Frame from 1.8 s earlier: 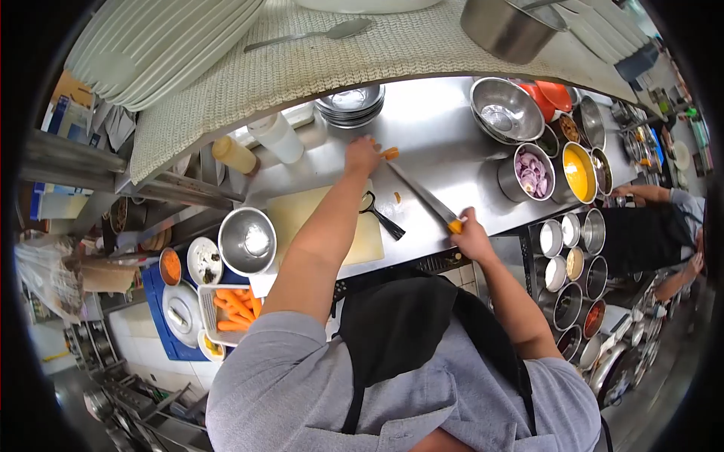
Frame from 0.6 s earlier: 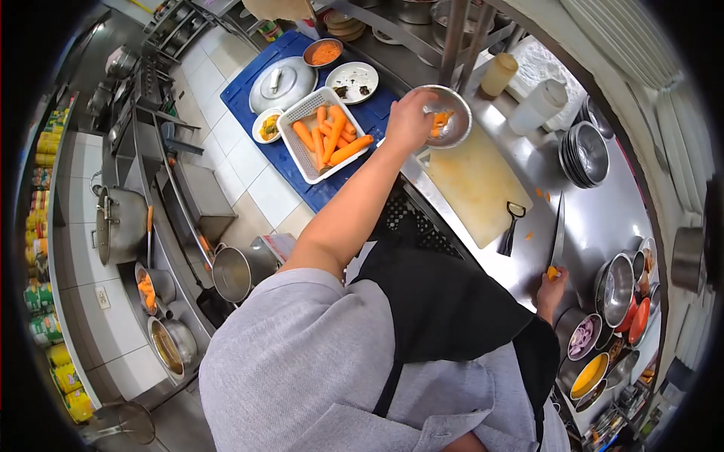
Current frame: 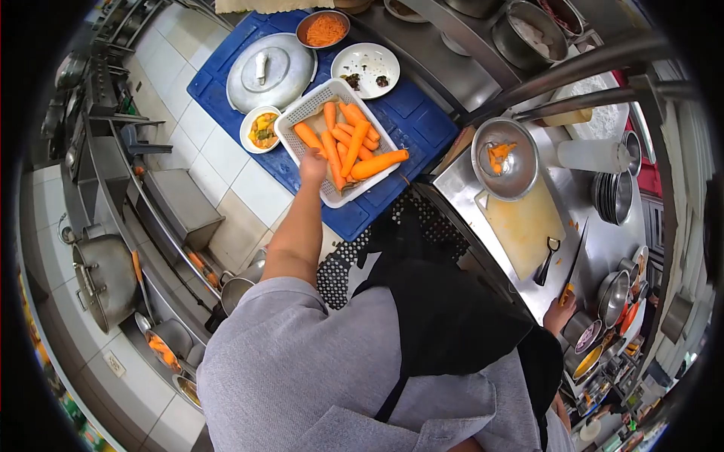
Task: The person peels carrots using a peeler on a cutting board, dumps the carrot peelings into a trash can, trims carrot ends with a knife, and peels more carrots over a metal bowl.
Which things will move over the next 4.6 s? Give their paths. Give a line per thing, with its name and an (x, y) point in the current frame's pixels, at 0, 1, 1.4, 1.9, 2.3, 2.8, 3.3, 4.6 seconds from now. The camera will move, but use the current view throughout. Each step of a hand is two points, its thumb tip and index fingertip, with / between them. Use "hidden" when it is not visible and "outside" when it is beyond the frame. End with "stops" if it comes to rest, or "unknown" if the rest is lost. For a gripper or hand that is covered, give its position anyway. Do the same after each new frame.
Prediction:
glossy peeled carrot: hidden hidden hidden (169, 360) (168, 358) (158, 370) (168, 359) (171, 355)
left hand: (322, 159)/(318, 151) (339, 213)/(335, 200) (236, 354)/(227, 346) (166, 372)/(160, 362) (173, 368)/(162, 358) (163, 378)/(154, 370) (172, 370)/(165, 362) (156, 341)/(155, 341)
right hand: (558, 301)/(570, 290) (452, 268)/(450, 264) (372, 280)/(371, 279) (334, 287)/(335, 285) (313, 293)/(314, 292) (298, 281)/(301, 278) (288, 286)/(292, 283) (287, 288)/(292, 287)

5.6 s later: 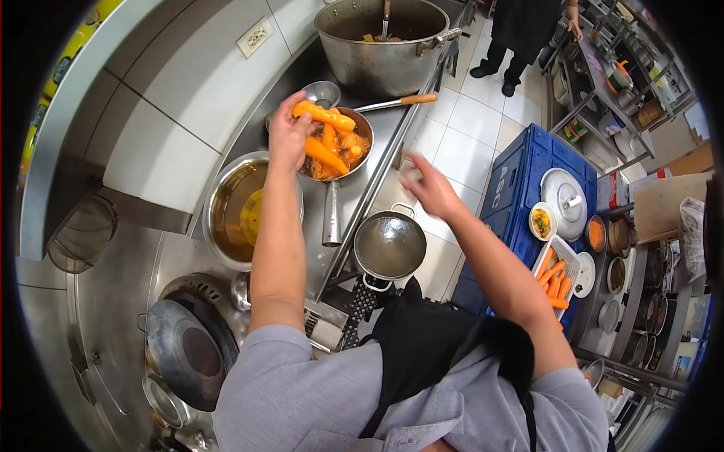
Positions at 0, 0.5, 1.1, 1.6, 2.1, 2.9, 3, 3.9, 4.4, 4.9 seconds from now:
glossy peeled carrot: (324, 115) (317, 125) (330, 133) (337, 148) hidden hidden hidden hidden hidden hidden
left hand: (311, 113)/(305, 95) (309, 124)/(307, 112) (326, 121)/(317, 114) (332, 133)/(327, 125) (346, 147)/(327, 119) (359, 149)/(339, 105) (357, 151)/(337, 105) (349, 116)/(323, 101) (338, 131)/(325, 104) (365, 121)/(346, 90)
right hand: (401, 181)/(406, 154) (330, 132)/(339, 129) (366, 133)/(371, 120) (393, 173)/(391, 160) (439, 216)/(438, 206) (497, 337)/(502, 333) (495, 345)/(499, 341) (502, 333)/(503, 330) (499, 332)/(501, 329) (496, 366)/(498, 363)

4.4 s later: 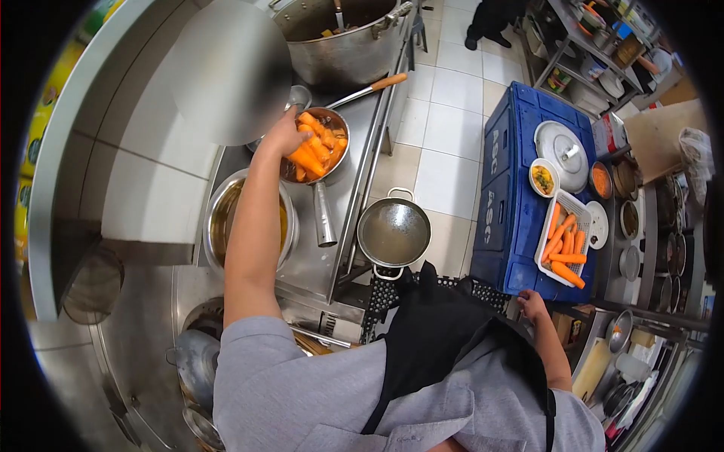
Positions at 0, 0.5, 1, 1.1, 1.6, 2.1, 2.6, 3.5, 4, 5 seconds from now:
black Y-shaped peeler: (576, 404) (576, 404) (576, 404) (576, 404) (576, 404) (576, 404) (577, 404) (587, 392) stops
large raw carrot: (567, 273) (567, 273) (567, 273) (567, 273) (567, 273) (570, 276) (591, 286) (587, 285) (580, 279) (571, 258)
slender raw carrot: (568, 259) (568, 259) (568, 259) (568, 259) (568, 259) (568, 259) (573, 261) (582, 265) (576, 263) (571, 232)
left hand: (310, 133)/(293, 109) (332, 117)/(308, 91) (552, 303)/(558, 292) (565, 315)/(572, 306) (593, 323)/(594, 317) (574, 278)/(580, 273) (603, 291)/(604, 286) (593, 277)/(594, 270) (577, 284)/(578, 273) (584, 245)/(579, 243)
right hand: (518, 299)/(520, 296) (522, 335)/(524, 331) (534, 398)/(536, 392) (537, 408)/(539, 403) (569, 423)/(568, 423) (570, 415)/(570, 416) (580, 408)/(580, 409) (586, 394)/(591, 396) (588, 389)/(591, 389) (588, 389)/(590, 389)

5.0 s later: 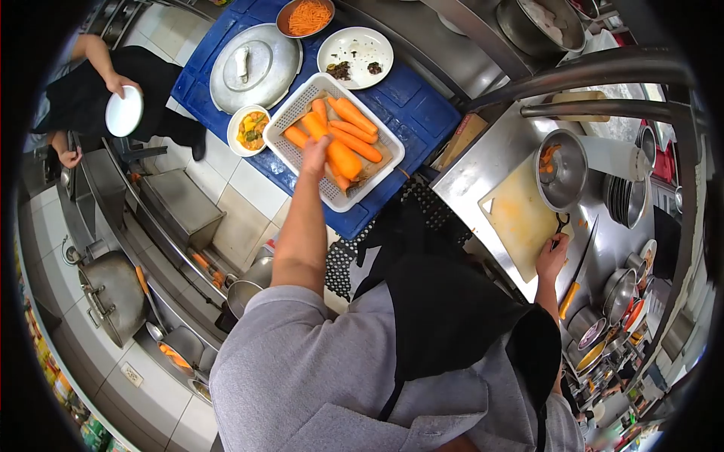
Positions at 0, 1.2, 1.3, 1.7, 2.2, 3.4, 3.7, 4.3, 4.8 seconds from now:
yellow-handled knife: (578, 272) (578, 272) (578, 272) (578, 272) (577, 271) (533, 272) (525, 258) (538, 267) (524, 263)
thick raw carrot: (299, 139) (308, 146) (312, 152) (441, 206) (525, 256) (532, 264) (531, 262) (525, 254) (521, 256)
large raw carrot: (342, 158) (366, 141) stops
left hand: (330, 135)/(330, 132) (314, 140)/(307, 149) (316, 148)/(317, 154) (459, 205)/(450, 179) (520, 262)/(535, 240) (525, 266)/(542, 254) (522, 266)/(539, 251) (504, 258)/(504, 241) (499, 263)/(498, 246)
right hand: (551, 240)/(555, 238) (552, 240)/(556, 238) (551, 241)/(556, 239) (567, 261)/(578, 248) (571, 289)/(586, 288) (540, 317)/(544, 306) (527, 295)/(532, 285) (539, 298)/(545, 293) (525, 295)/(529, 285)

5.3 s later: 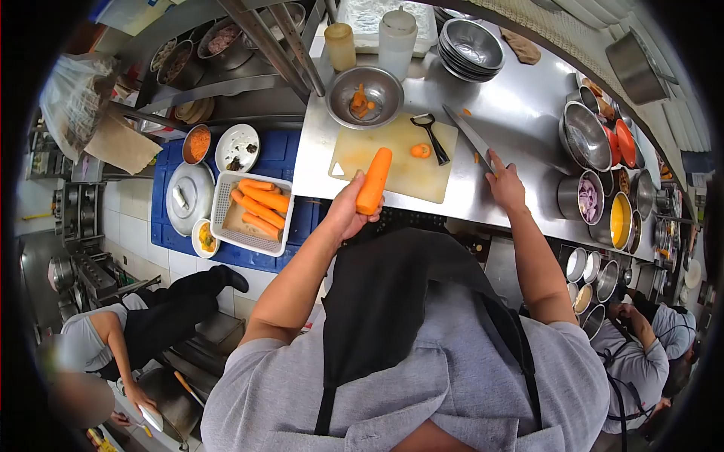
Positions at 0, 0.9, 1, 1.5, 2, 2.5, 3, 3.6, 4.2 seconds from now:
thick raw carrot: (374, 181) (347, 183) (344, 185) (340, 185) (333, 189) (372, 162) (384, 151) stops
round carrot end pieces: (420, 150) (409, 148) (409, 153) (396, 157) (403, 152) (393, 104) (375, 133) (358, 162) (359, 155)
left hand: (365, 182)/(380, 183) (353, 183)/(354, 175) (350, 186)/(351, 179) (347, 188)/(345, 183) (340, 191)/(339, 186) (367, 177)/(368, 154) (284, 237)/(278, 223) (147, 325)/(138, 327) (137, 287)/(129, 283)
right hand: (488, 176)/(491, 152) (422, 163)/(404, 146) (417, 162)/(399, 150) (409, 161)/(394, 154) (415, 153)/(402, 149) (401, 113)/(389, 99) (387, 199)/(377, 191) (365, 178)/(358, 143) (370, 171)/(359, 138)

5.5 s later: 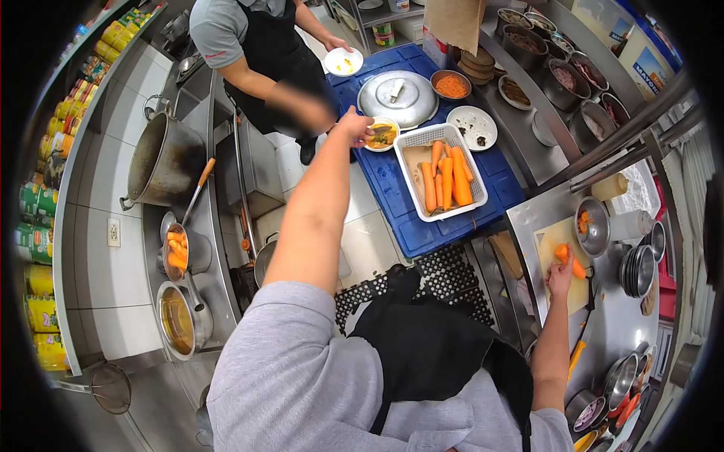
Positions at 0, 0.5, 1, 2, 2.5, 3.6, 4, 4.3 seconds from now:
black Y-shaped peeler: (589, 288) (589, 288) (589, 288) (589, 288) (601, 287) (611, 261) (602, 254) (617, 249)
thick raw carrot: (572, 264) (572, 264) (572, 264) (577, 223) (594, 240) (600, 244) stops
round carrot end pieces: (561, 252) (563, 252) (572, 251) (589, 248) (589, 248) hidden hidden hidden
left hand: (373, 123)/(350, 109) (188, 197)/(194, 197) (563, 283)/(576, 267) (580, 219)/(578, 226) (598, 227)/(597, 235) (601, 234)/(603, 233) stops
right hand: (554, 267)/(568, 244) (567, 256)/(573, 250) (590, 302)/(589, 296) (578, 289)/(588, 276) (600, 298)/(602, 292) (614, 267)/(617, 268) (605, 258)/(610, 259) (618, 246)/(622, 251)

